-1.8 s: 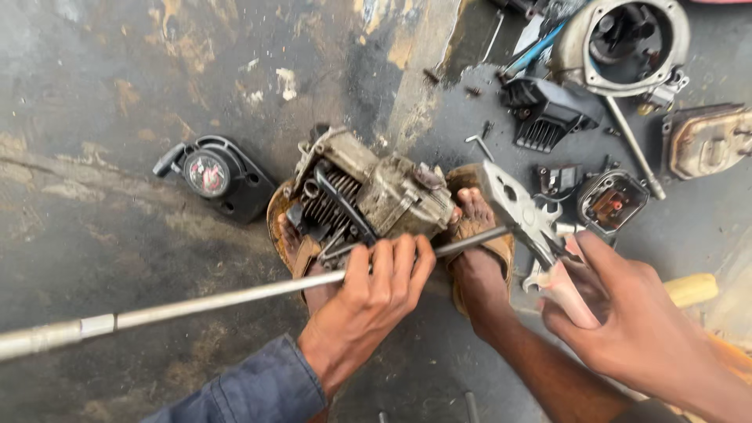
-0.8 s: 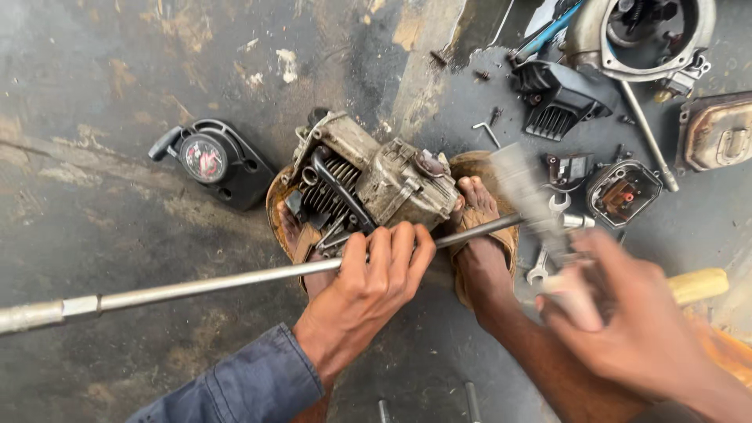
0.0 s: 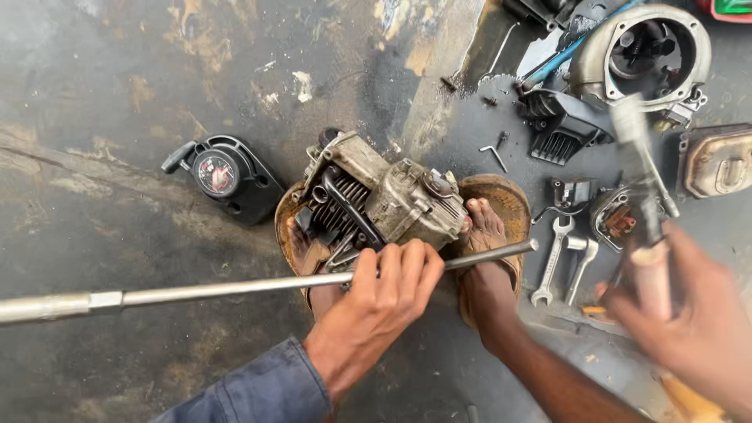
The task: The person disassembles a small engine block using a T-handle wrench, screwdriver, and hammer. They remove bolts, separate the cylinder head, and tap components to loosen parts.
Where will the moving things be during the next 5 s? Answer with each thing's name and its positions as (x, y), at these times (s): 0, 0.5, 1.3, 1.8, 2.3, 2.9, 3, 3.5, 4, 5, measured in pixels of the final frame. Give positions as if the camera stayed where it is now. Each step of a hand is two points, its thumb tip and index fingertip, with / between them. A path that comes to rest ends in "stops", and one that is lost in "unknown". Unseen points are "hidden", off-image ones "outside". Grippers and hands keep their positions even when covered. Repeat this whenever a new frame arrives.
pliers with pink handles: (644, 206) (608, 216) (558, 230) (502, 116) (521, 111) stops
steel T-handle socket wrench: (235, 288) (235, 290) (234, 250) (274, 117) (317, 138) (353, 124) (345, 110) (345, 121) (318, 138) (339, 168)
small finned engine block: (376, 204) (376, 204) (378, 195) (373, 184) stops
left hand: (390, 274)/(389, 258) (391, 273)/(390, 263) (403, 267)/(422, 233) (435, 254)/(448, 187) (455, 199)/(443, 207) (435, 166)/(428, 169) (440, 171)/(436, 182) (438, 184)/(442, 199) (413, 192)/(412, 205) (398, 196)/(396, 173)
right hand: (596, 289)/(625, 259) (460, 243)/(455, 188) (548, 291)/(578, 261) (497, 176)/(521, 117) (495, 226)/(506, 165) (555, 130)/(535, 154) (562, 144)/(541, 155) (569, 130)/(535, 148) (580, 124)/(546, 154) (530, 173)/(512, 182)

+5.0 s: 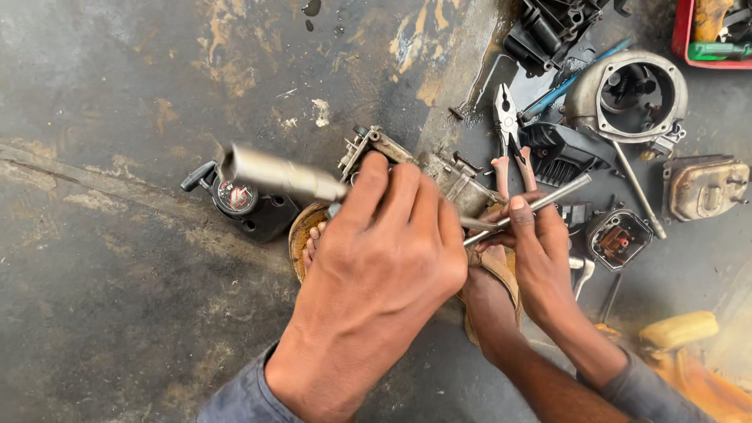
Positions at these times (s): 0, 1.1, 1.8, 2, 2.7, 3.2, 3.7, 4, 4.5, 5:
steel T-handle socket wrench: (347, 194) (374, 112) (378, 114) (382, 104) (404, 108) (386, 112) (380, 118) (377, 118) (364, 116) (361, 116)
left hand: (405, 219)/(404, 198) (399, 152)/(389, 164) (399, 145)/(402, 134) (403, 149)/(398, 141) (432, 294)/(449, 271) (432, 283)/(451, 257) (446, 295)/(446, 267) (434, 282)/(447, 263) (428, 293)/(446, 274) (430, 282)/(441, 278)
right hand: (522, 201)/(505, 209) (540, 190)/(521, 195) (556, 172)/(530, 186) (561, 176)/(534, 189) (558, 181)/(536, 197) (547, 187)/(524, 202) (542, 188)/(518, 203) (538, 189)/(514, 203) (533, 191)/(507, 204) (528, 189)/(502, 203)

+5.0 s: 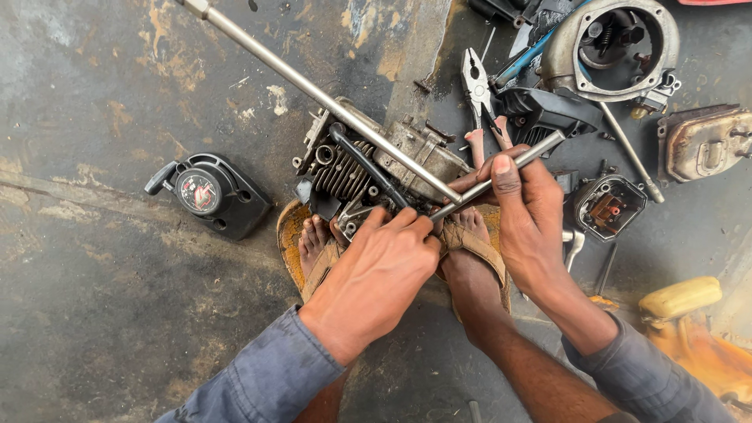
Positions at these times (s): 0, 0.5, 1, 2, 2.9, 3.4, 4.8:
steel T-handle socket wrench: (317, 95) (321, 102) (307, 107) (340, 100) (325, 102) (335, 214) (608, 87)
small finned engine block: (376, 172) (374, 174) (370, 178) (377, 177) (375, 177) (381, 172) (378, 137)
left hand: (407, 267)/(419, 261) (410, 270)/(414, 268) (399, 282)/(405, 263) (404, 280)/(414, 267) (395, 275)/(413, 257) (399, 273)/(419, 253) (409, 217)/(420, 199)
right hand: (503, 160)/(480, 177) (501, 166)/(479, 180) (491, 174)/(468, 183) (497, 189)/(524, 174) (404, 172)/(423, 172) (410, 207)/(418, 192) (612, 188)/(598, 222)

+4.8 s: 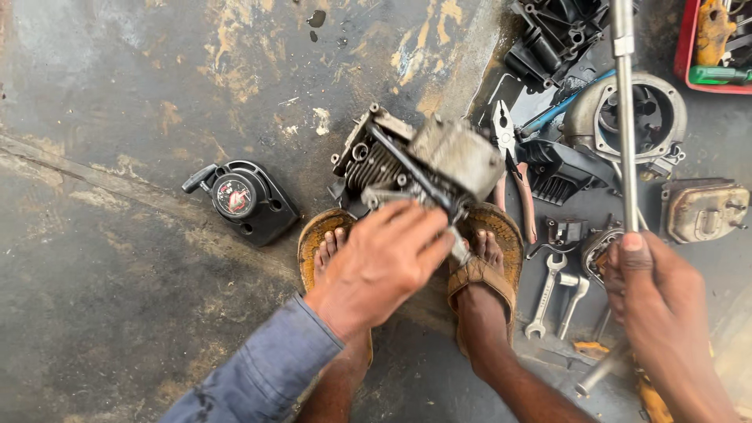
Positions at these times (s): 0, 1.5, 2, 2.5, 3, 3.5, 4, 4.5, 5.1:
steel T-handle socket wrench: (627, 153) (621, 191) (605, 223) (655, 266) (670, 326) (638, 309) (623, 310) (538, 259) (549, 255)
small finned engine block: (417, 170) (407, 131) (414, 181) (422, 218) (413, 250) (410, 251) (410, 231) (413, 219) (421, 209)
left hand: (435, 247)/(448, 232) (450, 160)/(443, 127) (447, 256)/(457, 230) (435, 310)/(453, 289) (398, 354)/(397, 353) (375, 355)/(374, 349) (363, 324)/(380, 304) (371, 309)/(346, 246) (415, 301)/(364, 241)
right hand: (625, 244)/(608, 274) (623, 282)/(643, 251) (473, 275)/(473, 262) (474, 290)/(489, 250) (638, 333)/(620, 324) (564, 311)/(560, 298) (577, 273)/(566, 250) (473, 253)/(501, 208) (484, 248)/(515, 210)

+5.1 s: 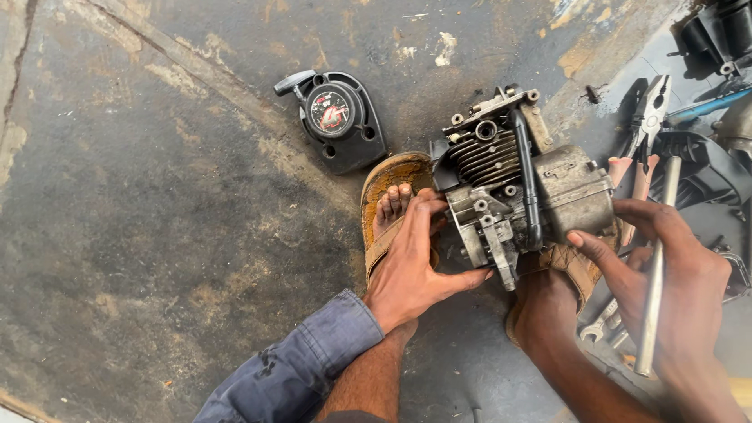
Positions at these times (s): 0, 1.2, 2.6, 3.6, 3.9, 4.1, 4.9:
steel T-handle socket wrench: (657, 268) (665, 256) (664, 251) (691, 265) (706, 338) (661, 321) (358, 260)
left hand: (485, 277)/(443, 202) (465, 224)/(455, 216) (447, 195)/(477, 232) (451, 203)/(487, 250) (450, 209)/(453, 234) (491, 255)/(460, 261) (512, 269)/(537, 238)
right hand: (578, 242)/(628, 210) (586, 231)/(629, 208) (581, 225)/(623, 205) (562, 238)/(571, 225) (551, 286)/(545, 287) (540, 287)/(539, 285) (557, 255)/(550, 250)

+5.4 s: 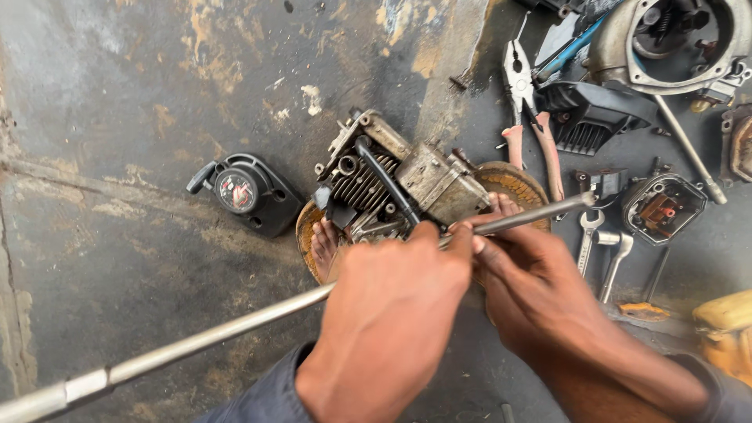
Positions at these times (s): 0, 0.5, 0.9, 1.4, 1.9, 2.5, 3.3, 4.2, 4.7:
steel T-handle socket wrench: (253, 321) (412, 185) (478, 160) (460, 155) (448, 155) (417, 159) (434, 133) (262, 212) (245, 257)
left hand: (443, 281)/(449, 234) (541, 255)/(536, 249) (582, 246)/(568, 229) (575, 242)/(562, 234) (600, 237)/(584, 240) (532, 220)/(534, 218) (555, 249)/(548, 235) (421, 255)/(432, 247) (349, 241)/(366, 206)
right hand: (471, 242)/(457, 234) (560, 260)/(551, 230) (514, 212)/(512, 188) (516, 205)/(515, 189) (534, 213)/(535, 205) (570, 234)/(567, 244) (582, 246)/(579, 229) (508, 203)/(508, 133) (460, 238)/(416, 137)

